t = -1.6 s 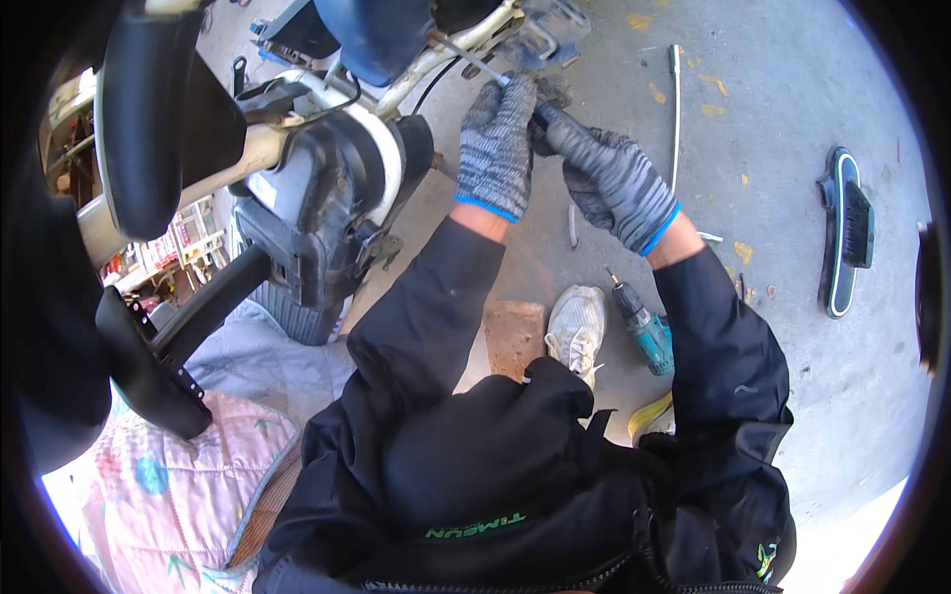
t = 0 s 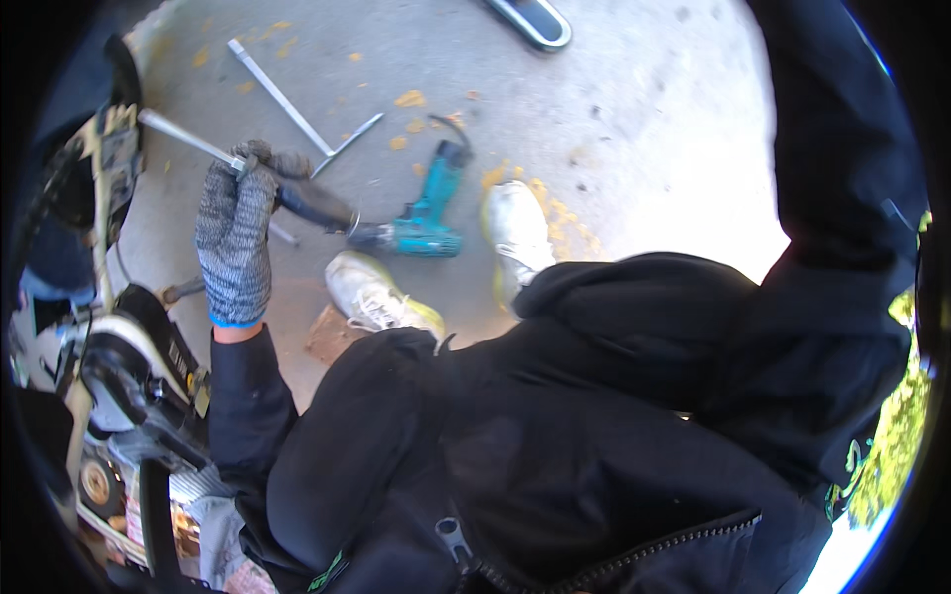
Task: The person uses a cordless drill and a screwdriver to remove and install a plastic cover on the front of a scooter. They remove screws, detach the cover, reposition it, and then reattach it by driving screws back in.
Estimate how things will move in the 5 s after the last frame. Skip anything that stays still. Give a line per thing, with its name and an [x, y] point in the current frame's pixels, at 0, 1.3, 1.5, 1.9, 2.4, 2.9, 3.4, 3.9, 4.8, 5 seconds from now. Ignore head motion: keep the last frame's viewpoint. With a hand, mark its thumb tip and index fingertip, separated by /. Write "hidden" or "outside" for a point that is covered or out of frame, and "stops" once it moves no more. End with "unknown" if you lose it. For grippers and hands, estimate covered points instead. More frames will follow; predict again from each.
black-handled screwdriver: [275, 186] [362, 152] [360, 165] [358, 178] stops
teal cordless drill: [423, 223] [423, 223] [423, 223] [423, 223] [417, 235] [446, 241] outside [323, 116] [319, 132] [290, 128]
left hand: [258, 173]/[264, 145] [360, 183]/[351, 166] [359, 184]/[355, 161] [463, 169]/[449, 122] [311, 179]/[316, 164] [384, 292]/[398, 266] [98, 179]/[119, 127] [79, 225]/[97, 173] [89, 212]/[99, 170] [96, 199]/[108, 161]
right hand: [474, 130]/[442, 101] [593, 114]/[593, 106] [590, 112]/[590, 104] [473, 135]/[457, 134] [414, 205]/[395, 182] [469, 224]/[427, 197] [440, 26]/[393, 2] [290, 194]/[259, 166] [275, 203]/[257, 174] [269, 159]/[243, 170]

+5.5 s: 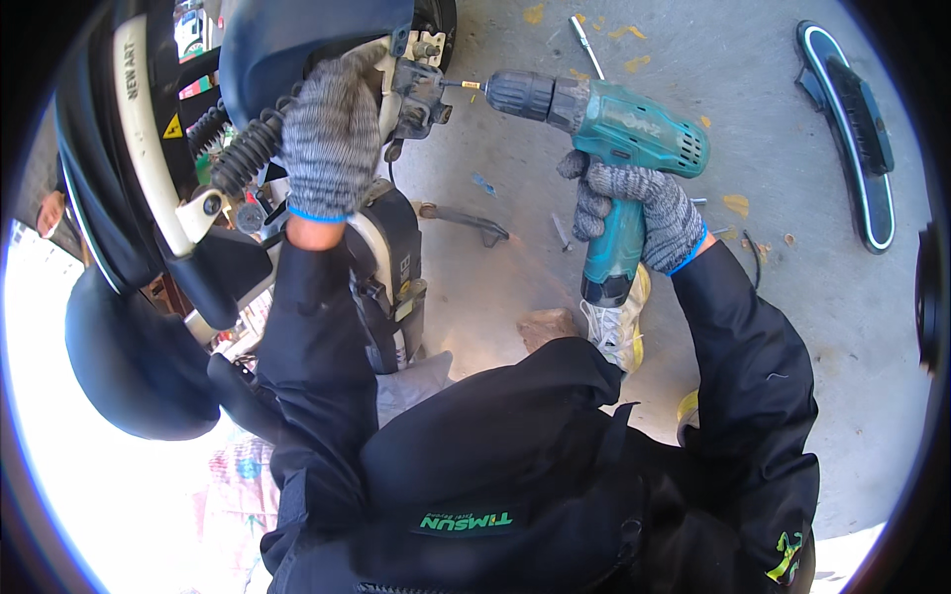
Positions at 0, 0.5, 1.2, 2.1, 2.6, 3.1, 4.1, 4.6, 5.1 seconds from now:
teal cordless drill: [617, 141] [633, 150] [622, 138] [621, 137] [627, 135] [622, 134] [799, 299] [782, 301] [742, 256]
left hand: [374, 87]/[377, 52] outside outside outside outside outside [659, 30]/[675, 17] [622, 53]/[660, 54] [602, 68]/[628, 59]
right hand: [602, 170]/[576, 156] [581, 176]/[556, 150] [567, 151]/[544, 133] [554, 153]/[545, 138] [557, 150]/[549, 136] [553, 148]/[544, 132] [751, 274]/[737, 236] [730, 278]/[725, 233] [684, 254]/[695, 213]

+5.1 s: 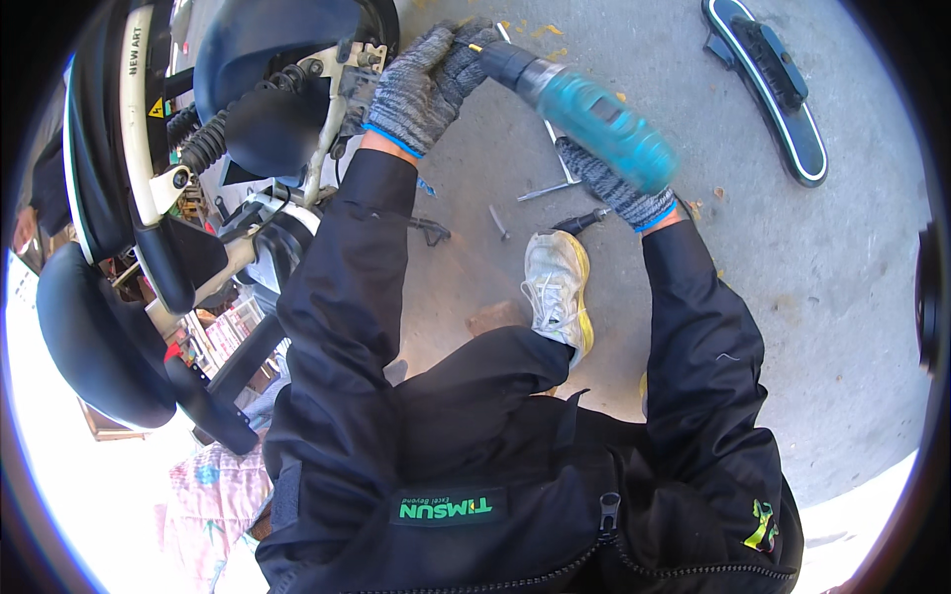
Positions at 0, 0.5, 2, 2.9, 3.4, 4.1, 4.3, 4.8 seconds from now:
teal cordless drill: [594, 122] [563, 117] [517, 98] [507, 97] [505, 95] [499, 95] [498, 85] [637, 205]
left hand: [439, 33]/[462, 25] [416, 59]/[440, 45] [393, 98]/[368, 76] [396, 102]/[366, 77] [394, 100]/[365, 77] [389, 97]/[359, 75] [394, 97]/[362, 76] [371, 99]/[336, 74]
right hand: [560, 159]/[557, 121] [548, 146]/[521, 142] [468, 136]/[462, 115] [510, 120]/[477, 110] [506, 120]/[480, 106] [481, 137]/[468, 111] [507, 104]/[484, 95] [657, 218]/[650, 180]

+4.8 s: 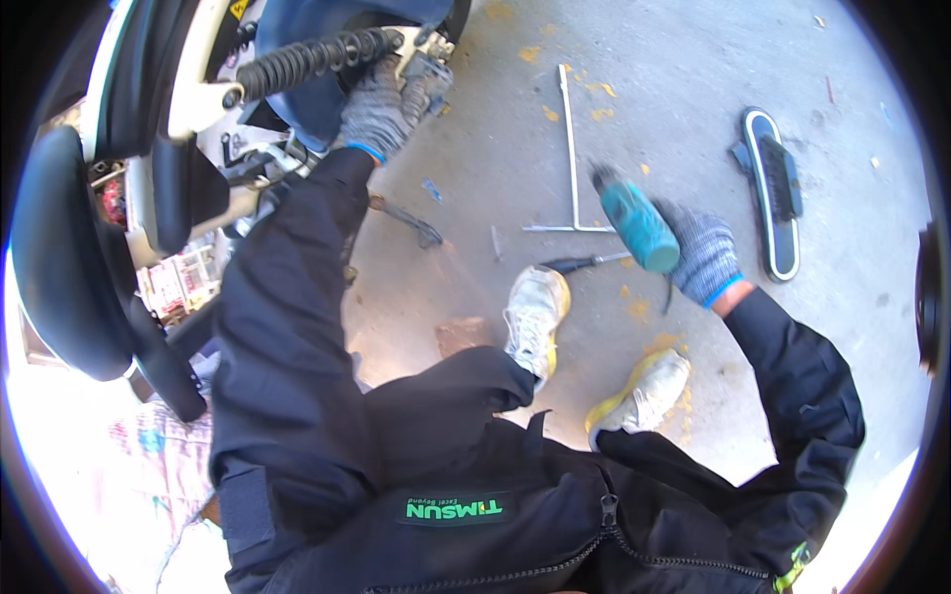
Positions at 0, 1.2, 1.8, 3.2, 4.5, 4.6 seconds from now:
teal cordless drill: [639, 223] [748, 364] stops
metal T-handle socket wrench: [571, 151] [553, 100] [550, 97] [557, 98] [542, 110] [542, 108]
left hand: [419, 87]/[392, 57] [540, 74]/[554, 84] [512, 55]/[529, 62] [545, 82]/[563, 89] [492, 66]/[517, 76] [493, 66]/[518, 76]
right hand: [652, 242]/[650, 208] [620, 178]/[615, 163] [627, 172]/[621, 145] [591, 157]/[609, 128] [597, 167]/[597, 150] [597, 166]/[598, 149]

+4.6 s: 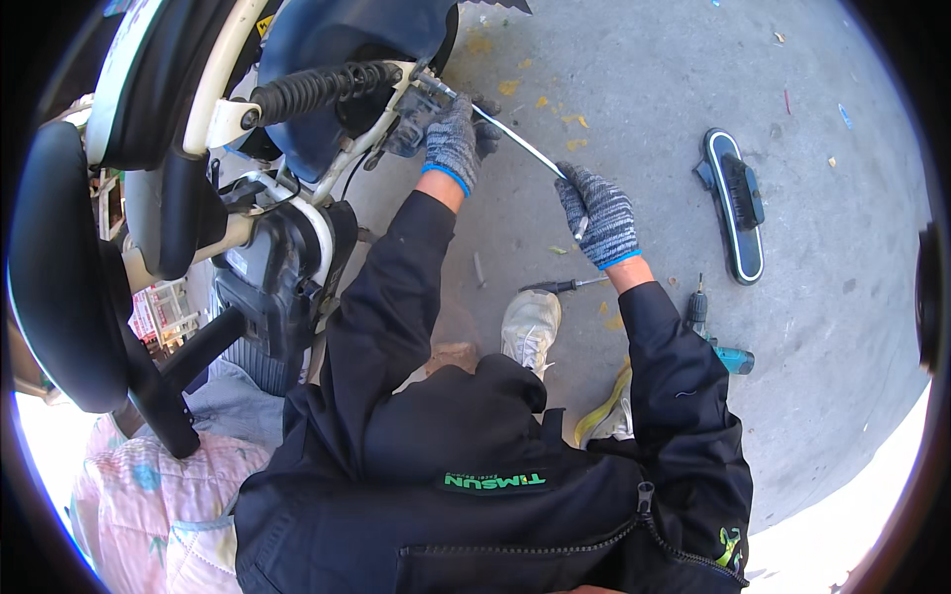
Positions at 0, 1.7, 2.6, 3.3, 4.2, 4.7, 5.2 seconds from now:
metal T-handle socket wrench: [513, 135] [532, 175] [653, 203] stops
black oval plastic cover with white trim: [736, 205] [736, 205] [609, 148] [425, 144] [461, 163] [440, 140] [428, 145]
left hand: [461, 95]/[484, 104] [548, 180]/[559, 198] [539, 243]/[538, 219] [354, 214]/[388, 202] [390, 227]/[384, 206] [357, 203]/[379, 193] [343, 198]/[368, 191]
right hand: [564, 187]/[563, 171] [588, 246]/[585, 218] [653, 139]/[631, 130] [445, 156]/[448, 149] [482, 184]/[471, 165] [462, 158]/[460, 153] [451, 158]/[454, 160]

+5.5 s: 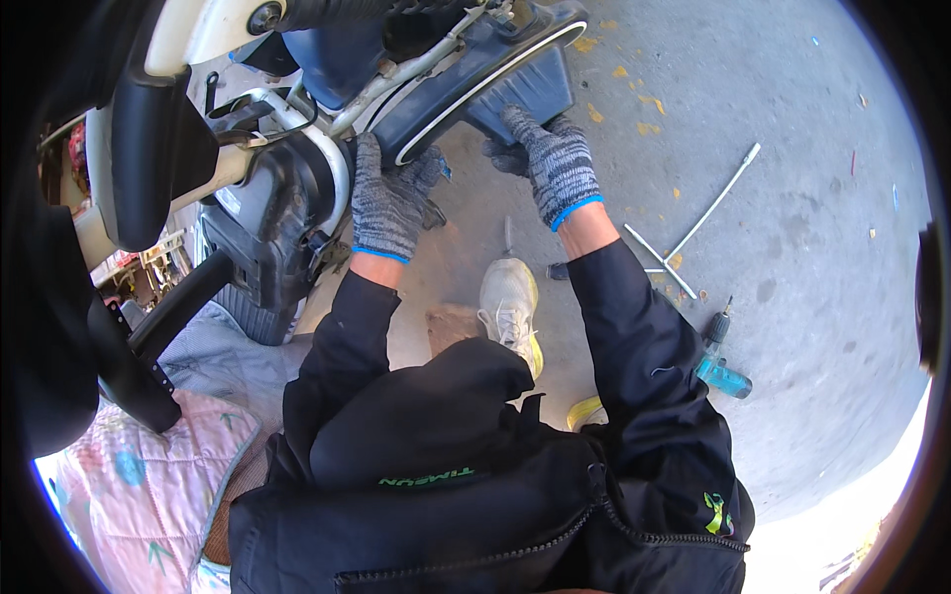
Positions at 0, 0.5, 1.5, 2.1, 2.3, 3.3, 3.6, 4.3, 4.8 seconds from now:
black oval plastic cover with white trim: [475, 86] [472, 89] [523, 118] [529, 172] [531, 183] [492, 98] [474, 90] [473, 92] [466, 92]
left hand: [366, 138]/[397, 130] [356, 140]/[386, 132] [475, 184]/[468, 156] [507, 205]/[504, 176] [504, 225]/[507, 204] [510, 138]/[510, 129] [494, 122]/[500, 118] [479, 124]/[490, 124] [472, 125]/[488, 125]
right hand: [504, 111]/[503, 117] [516, 102]/[512, 106] [543, 165]/[534, 134] [563, 194]/[558, 164] [581, 197]/[580, 166] [544, 112]/[542, 107] [528, 91]/[532, 96] [529, 91]/[532, 96] [523, 82]/[526, 91]

